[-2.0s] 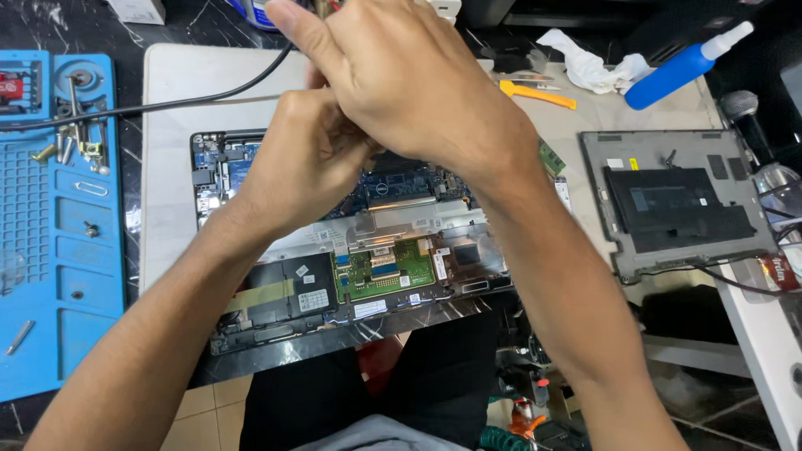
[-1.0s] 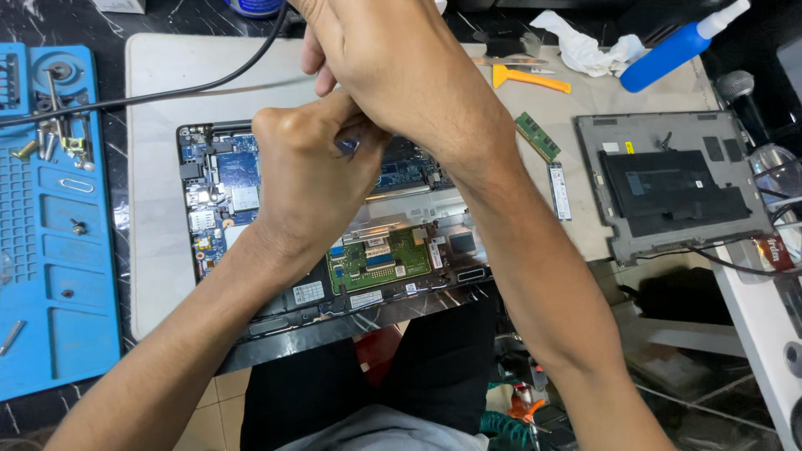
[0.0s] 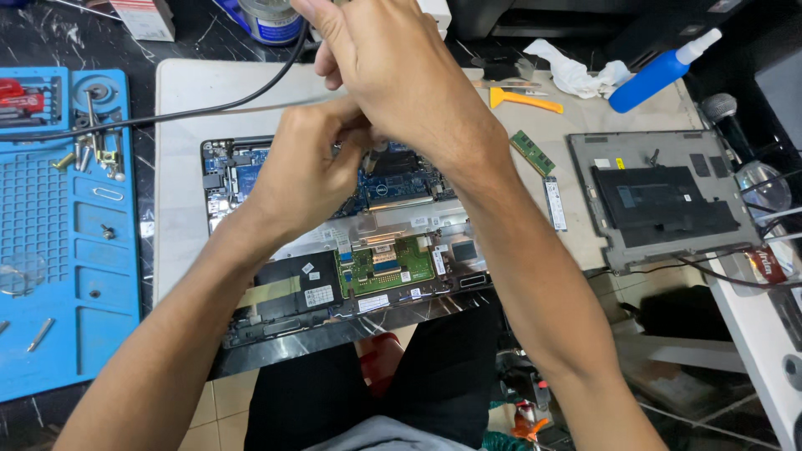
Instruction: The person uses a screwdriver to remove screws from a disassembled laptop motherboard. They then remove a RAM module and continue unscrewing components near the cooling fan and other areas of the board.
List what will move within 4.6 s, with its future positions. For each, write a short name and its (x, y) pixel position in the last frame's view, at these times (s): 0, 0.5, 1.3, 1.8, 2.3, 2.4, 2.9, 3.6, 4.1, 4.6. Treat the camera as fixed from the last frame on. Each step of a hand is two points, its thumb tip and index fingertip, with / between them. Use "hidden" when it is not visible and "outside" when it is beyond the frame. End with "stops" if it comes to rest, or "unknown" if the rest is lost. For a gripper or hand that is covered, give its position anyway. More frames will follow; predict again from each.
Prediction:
black and white precision screwdriver: (360, 125) (360, 122) (388, 114) (383, 111) (366, 107) (364, 111) (379, 112) (396, 107) (458, 105) (496, 130)
left hand: (355, 140)/(370, 151) (349, 137)/(352, 154) (396, 131)/(401, 113) (395, 122)/(378, 120) (387, 112)/(366, 102) (400, 118)/(400, 68) (399, 134)/(410, 143) (396, 169)/(394, 124) (320, 84)/(352, 81) (403, 154)/(397, 145)
right hand: outside/(328, 52) outside/(307, 24) (372, 44)/(416, 75) (374, 34)/(379, 37) (359, 50)/(358, 21) (359, 45)/(359, 26) (374, 37)/(372, 16) (352, 118)/(357, 25) (446, 85)/(460, 63) (524, 111)/(538, 119)

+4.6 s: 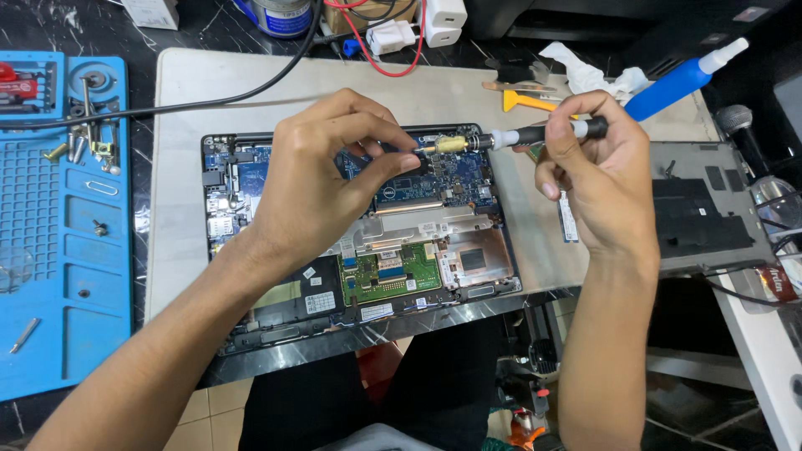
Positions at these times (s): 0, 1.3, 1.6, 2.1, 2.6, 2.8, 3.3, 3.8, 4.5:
black and white precision screwdriver: (516, 137) (500, 143) (506, 143) (496, 148) (495, 151) (497, 153) (496, 151) (515, 174) (517, 180)
left hand: (419, 159)/(413, 149) (429, 144)/(414, 150) (422, 137)/(413, 135) (435, 157)/(419, 135) (440, 162)/(418, 133) (441, 163)/(414, 135) (432, 153)/(416, 134) (446, 173)/(419, 148) (449, 182)/(419, 155)
right hand: (547, 119)/(560, 127) (521, 141)/(540, 139) (533, 139)/(552, 139) (531, 146)/(544, 136) (536, 140)/(539, 138) (539, 144)/(541, 143) (529, 154)/(540, 144) (564, 175)/(560, 170) (576, 175)/(560, 178)

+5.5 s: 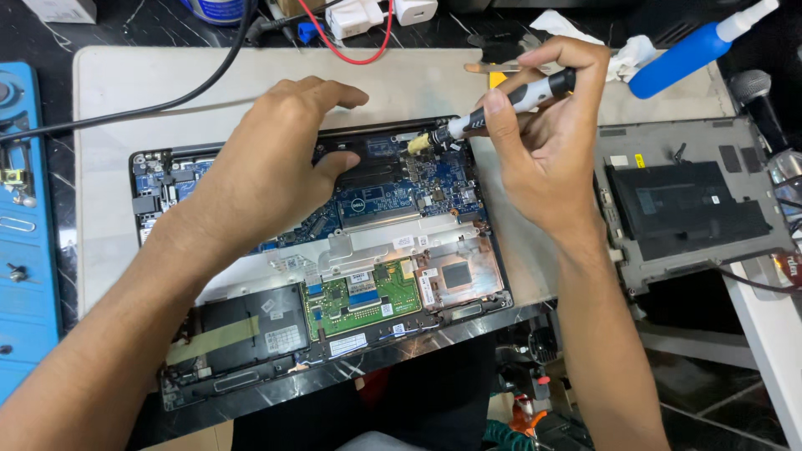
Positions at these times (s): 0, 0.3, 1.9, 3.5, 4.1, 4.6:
black and white precision screwdriver: (489, 115) (489, 117) (418, 88) (421, 91) (433, 89) (421, 90)
left hand: (348, 159)/(360, 99) (353, 165)/(357, 109) (434, 100)/(457, 88) (434, 95)/(437, 96) (450, 106)/(426, 93) (449, 109)/(408, 83)
right hand: (489, 94)/(530, 67) (493, 93)/(536, 66) outside/(461, 32) unknown

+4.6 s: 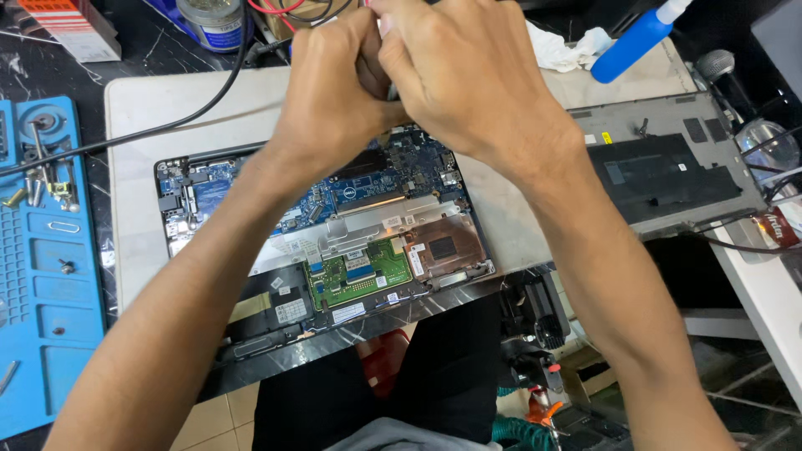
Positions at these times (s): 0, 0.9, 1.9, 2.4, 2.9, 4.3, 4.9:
black and white precision screwdriver: (393, 88) (397, 88) (401, 80) (392, 91) (409, 86) (486, 137) (463, 137)
left hand: (420, 101)/(382, 82) (416, 104)/(378, 78) (416, 97)/(413, 86) (405, 90)/(387, 73) (421, 151)/(386, 113) (349, 117)/(352, 134) (391, 144)/(368, 141)

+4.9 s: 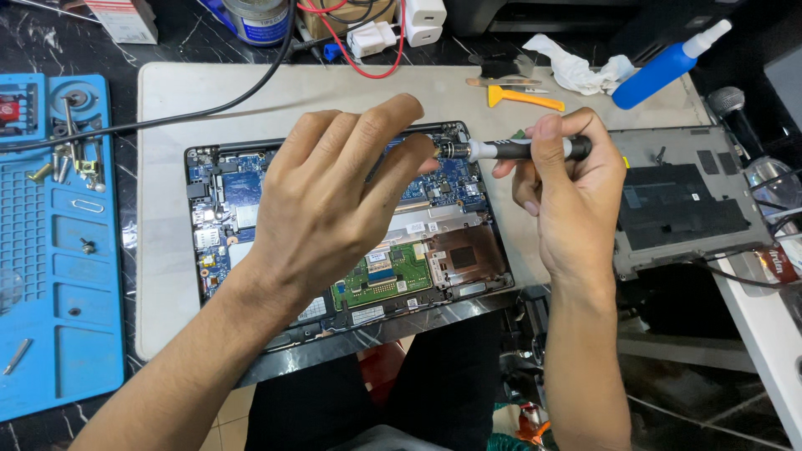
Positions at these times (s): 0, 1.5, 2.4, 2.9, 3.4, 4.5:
black and white precision screwdriver: (504, 149) (495, 140) (451, 103) (431, 120) hidden (450, 115)
left hand: (441, 150)/(416, 145) (362, 172)/(377, 139) (450, 112)/(474, 118) (403, 133)/(442, 133) (405, 138)/(429, 149) (457, 134)/(446, 121)
right hand: (545, 118)/(543, 145) (494, 124)/(523, 118) (458, 42)/(439, 40) (450, 70)/(442, 74) (452, 71)/(445, 79) (470, 62)/(459, 60)

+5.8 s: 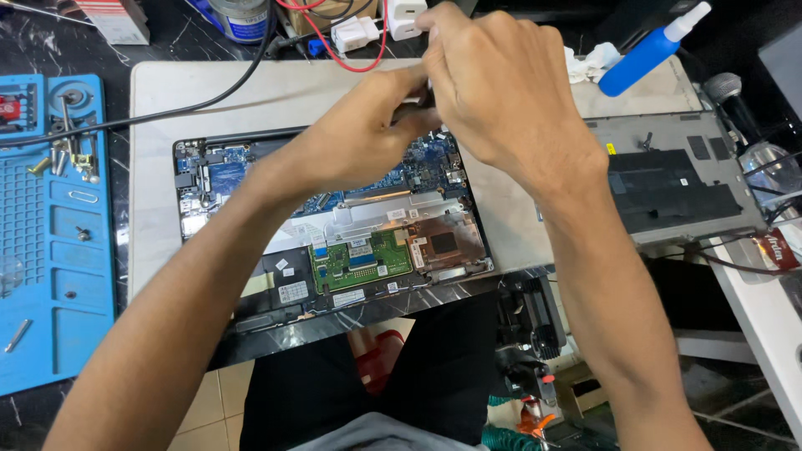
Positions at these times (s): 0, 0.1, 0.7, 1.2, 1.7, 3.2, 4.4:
black and white precision screwdriver: (425, 95) (430, 98) (412, 108) (413, 107) (409, 109) (484, 132) (457, 115)
left hand: (436, 113)/(446, 93) (436, 120)/(425, 112) (416, 116)/(418, 98) (408, 108)/(413, 111) (412, 111)/(417, 104) (374, 139)/(372, 142) (306, 102)/(315, 72)
right hand: (444, 41)/(431, 28) (446, 43)/(431, 31) (429, 43)/(421, 27) (429, 41)/(421, 17) (426, 44)/(417, 16) (502, 123)/(519, 123) (460, 108)/(491, 87)

